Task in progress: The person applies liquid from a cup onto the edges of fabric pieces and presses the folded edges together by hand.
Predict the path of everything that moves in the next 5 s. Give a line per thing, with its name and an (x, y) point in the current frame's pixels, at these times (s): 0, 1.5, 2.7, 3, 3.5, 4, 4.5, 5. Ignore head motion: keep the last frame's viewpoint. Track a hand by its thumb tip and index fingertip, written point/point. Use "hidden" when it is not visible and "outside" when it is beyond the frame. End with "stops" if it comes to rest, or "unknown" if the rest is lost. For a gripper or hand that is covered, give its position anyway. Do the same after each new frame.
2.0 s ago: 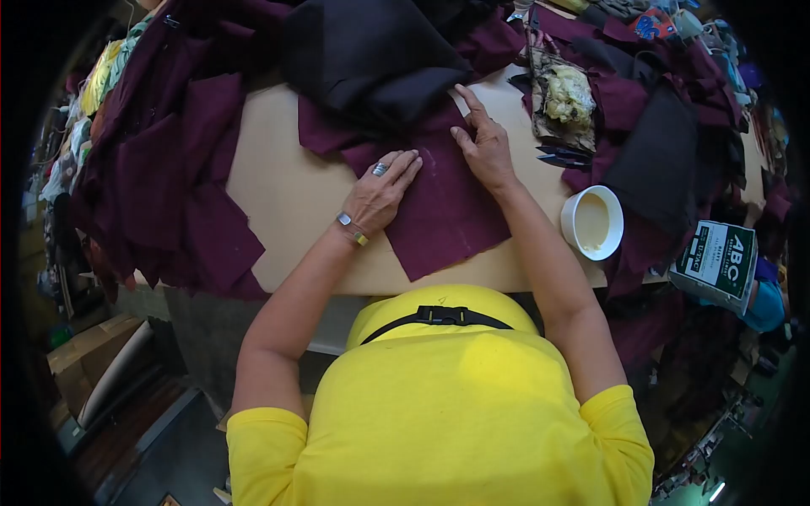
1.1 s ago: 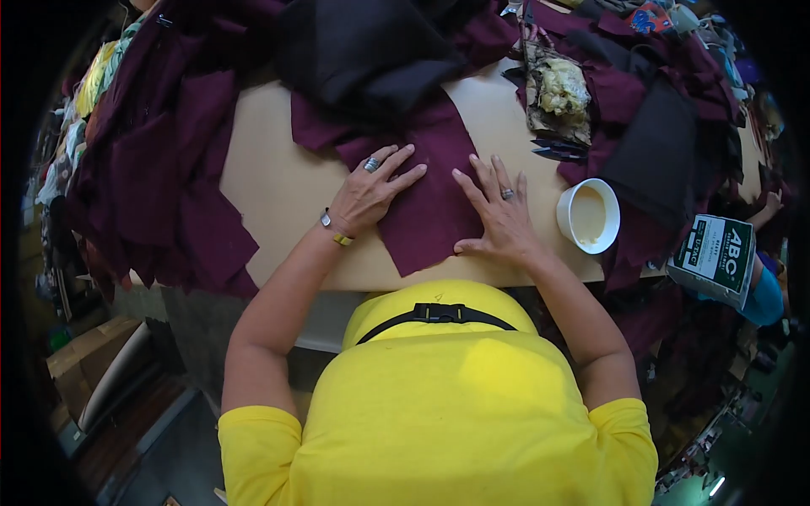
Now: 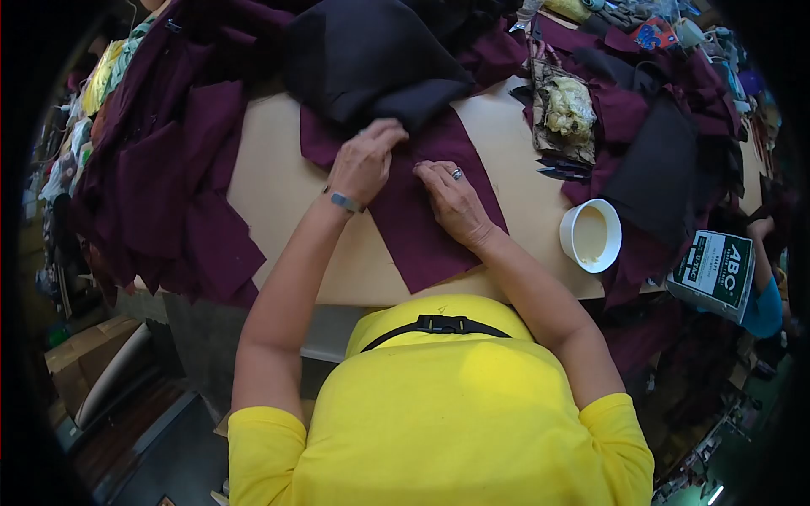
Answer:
left hand: (385, 145)/(403, 137) (406, 138)/(375, 104) (390, 138)/(374, 96) (384, 120)/(376, 99) (386, 121)/(374, 102) (386, 120)/(375, 94) (396, 126)/(379, 95) (395, 124)/(377, 94)
right hand: (429, 188)/(417, 170) (466, 275)/(450, 250) (578, 276)/(598, 241) (579, 273)/(598, 244) (465, 216)/(456, 198) (414, 162)/(395, 149) (423, 196)/(407, 182) (443, 245)/(417, 228)

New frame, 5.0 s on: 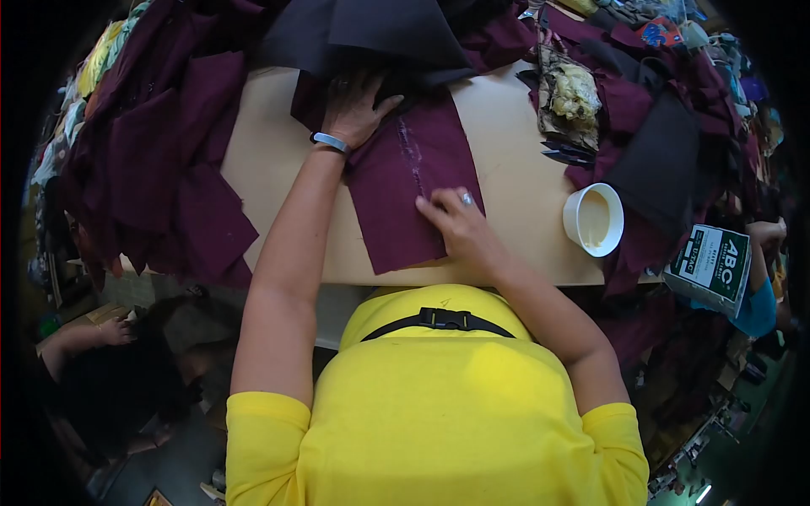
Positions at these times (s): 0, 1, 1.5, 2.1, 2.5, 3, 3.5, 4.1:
left hand: (400, 98)/(383, 69) (400, 96)/(385, 68) (394, 96)/(384, 74) (388, 97)/(369, 78) (368, 121)/(347, 93) (353, 105)/(365, 87) (361, 105)/(367, 82) (361, 104)/(369, 78)
right hand: (446, 222)/(420, 203) (459, 263)/(440, 248) (587, 255)/(604, 224) (582, 265)/(594, 252) (416, 137)/(400, 123) (411, 138)/(396, 120) (421, 157)/(401, 153) (447, 238)/(419, 226)

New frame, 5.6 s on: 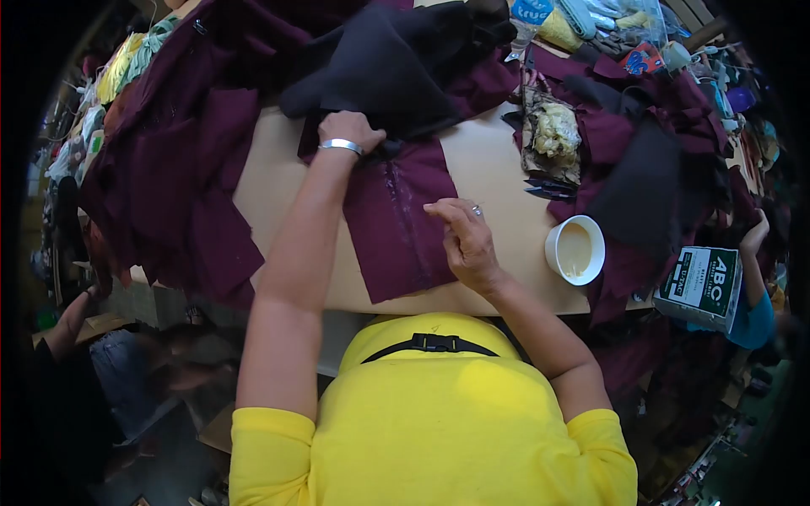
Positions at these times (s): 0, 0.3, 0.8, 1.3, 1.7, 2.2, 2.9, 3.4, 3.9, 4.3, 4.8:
maroon and dark gray sewn garment piece: (392, 120) (391, 114) (376, 167) (406, 132) (371, 139) (366, 142) (377, 145) (377, 130) (379, 134) (382, 128) (373, 133)
left hand: (386, 136)/(355, 129) (370, 126)/(393, 114) (265, 216)/(275, 205) (239, 117)/(250, 104) (351, 218)/(365, 211) (380, 222)/(395, 207) (391, 208)/(399, 196) (395, 194)/(400, 174) (415, 210)/(417, 184) (422, 232)/(427, 220) (419, 211)/(423, 194)
right hand: (449, 230)/(430, 208) (488, 217)/(490, 180) (498, 154)/(513, 91) (602, 132)/(631, 77) (490, 216)/(494, 157) (435, 163)/(468, 117) (449, 167)/(480, 124) (450, 139)/(478, 96) (460, 176)/(485, 129) (456, 194)/(477, 149) (458, 204)/(481, 159)

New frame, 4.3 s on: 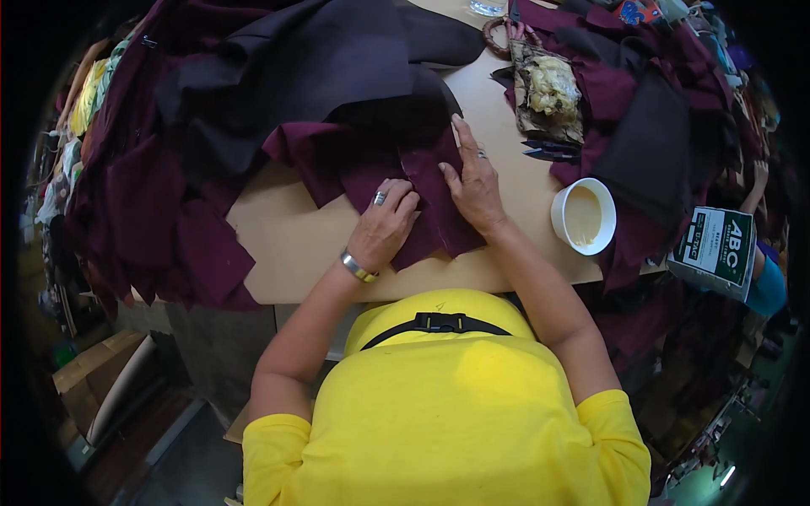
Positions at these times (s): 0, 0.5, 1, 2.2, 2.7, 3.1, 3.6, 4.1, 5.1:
left hand: (414, 211)/(417, 197) (408, 187)/(409, 169) (392, 137)/(399, 131) (424, 245)/(443, 223) (429, 251)/(454, 230) (438, 272)/(468, 257) (413, 228)/(436, 205) (419, 235)/(447, 212) (412, 212)/(441, 193)
right hand: (446, 165)/(464, 114) (450, 177)/(468, 124) (442, 241)/(440, 191) (487, 197)/(492, 160) (492, 202)/(491, 168) (492, 204)/(486, 172) (475, 169)/(473, 129) (478, 172)/(471, 136) (465, 143)/(462, 103)

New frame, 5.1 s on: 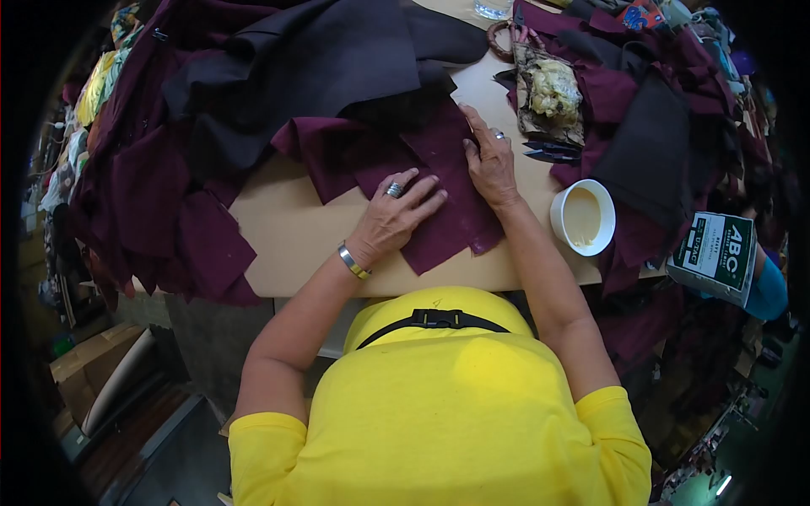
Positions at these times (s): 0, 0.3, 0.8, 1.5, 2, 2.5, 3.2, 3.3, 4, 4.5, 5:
maroon and dark gray sewn garment piece: (357, 104) (356, 104) (356, 103) (351, 101) (350, 99) (351, 99) (347, 93) (345, 93) (348, 92) stops
left hand: (413, 209)/(442, 191) (404, 193)/(426, 168) (408, 196)/(439, 183) (398, 187)/(415, 161) (393, 181)/(416, 159) (394, 178)/(416, 162) (391, 103)/(391, 95) (390, 102)/(390, 95) (391, 99)/(391, 91) (377, 91)/(383, 86) (399, 117)/(389, 91)
right hand: (467, 142)/(465, 103) (467, 145)/(463, 106) (465, 131)/(461, 95) (460, 128)/(456, 88) (458, 129)/(455, 87) (461, 125)/(459, 92) (431, 183)/(411, 161) (432, 180)/(410, 156) (420, 169)/(398, 138) (416, 170)/(399, 138) (421, 177)/(402, 144)

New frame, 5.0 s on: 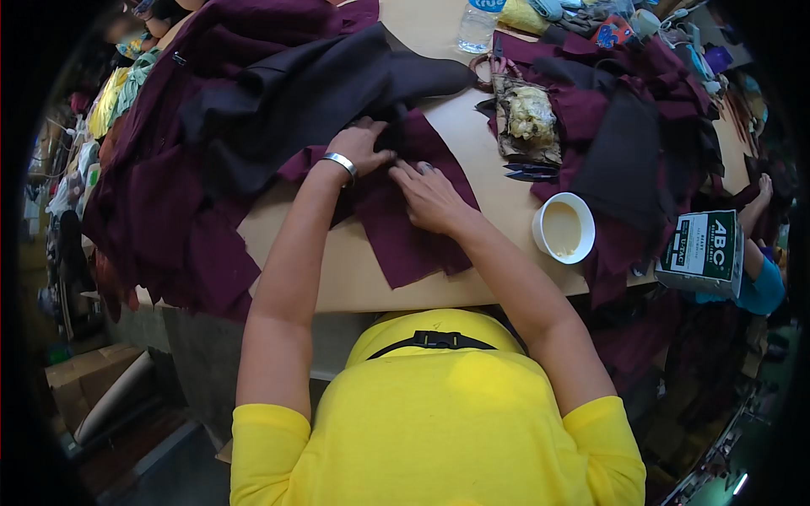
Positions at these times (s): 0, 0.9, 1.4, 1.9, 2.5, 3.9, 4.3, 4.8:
left hand: (390, 146)/(381, 124) (389, 159)/(381, 130) (389, 169)/(381, 121) (385, 187)/(381, 121) (383, 145)/(380, 126) stops
right hand: (411, 200)/(393, 170) (443, 268)/(418, 255) (431, 274)/(412, 254) (556, 271)/(570, 236) (527, 254)/(536, 236) (425, 213)/(401, 204) (428, 231)/(409, 219) (436, 240)/(411, 221)

